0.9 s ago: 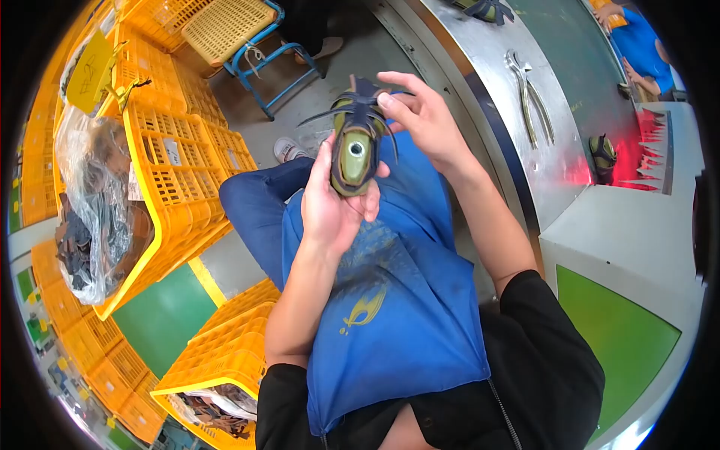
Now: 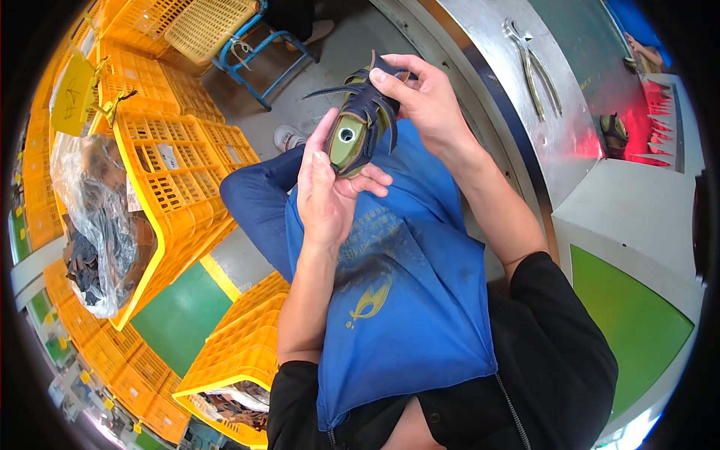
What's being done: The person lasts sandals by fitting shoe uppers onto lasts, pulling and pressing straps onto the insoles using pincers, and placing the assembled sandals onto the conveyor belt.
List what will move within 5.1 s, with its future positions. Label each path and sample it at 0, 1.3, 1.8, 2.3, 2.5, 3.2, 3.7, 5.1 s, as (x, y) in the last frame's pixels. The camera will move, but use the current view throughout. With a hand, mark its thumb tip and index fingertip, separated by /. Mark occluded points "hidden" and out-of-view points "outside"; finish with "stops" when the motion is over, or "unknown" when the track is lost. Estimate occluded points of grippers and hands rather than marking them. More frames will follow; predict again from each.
navy strapped sandal on green last: (362, 121) (570, 34) stops
navy strapped sandal on green last: hidden outside (384, 59) (347, 232) (340, 230) (339, 232) (335, 233) (314, 217)
left hand: (310, 152)/(332, 113) (313, 164)/(313, 160) (316, 152)/(320, 142) (298, 191)/(335, 167) (299, 194)/(330, 179) (303, 196)/(331, 183) (304, 197)/(329, 184) (276, 178)/(289, 173)
right hand: (372, 72)/(377, 63) outside (407, 10)/outside (351, 180)/(345, 165) (381, 241)/(367, 221) (378, 242)/(369, 235) (369, 245)/(363, 240) (367, 240)/(364, 233)

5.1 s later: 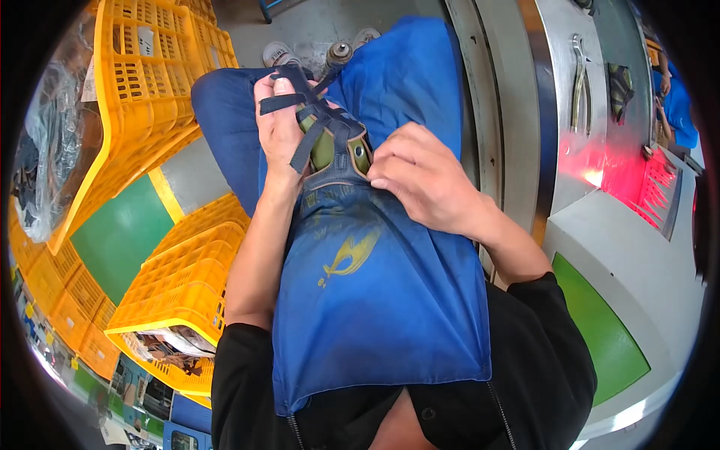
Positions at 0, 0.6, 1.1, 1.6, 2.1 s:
navy strapped sandal on green last: (328, 135) (348, 100) (361, 108) (347, 100) (338, 63)
left hand: (281, 76)/(296, 76) (286, 77)/(318, 67) (371, 147)/(348, 81) (363, 127)/(337, 81) (341, 55)/(320, 44)
right hand: (376, 183)/(378, 174) (359, 132)/(379, 84) (368, 136)/(382, 65) (363, 103)/(363, 61) (342, 27)/(342, 18)

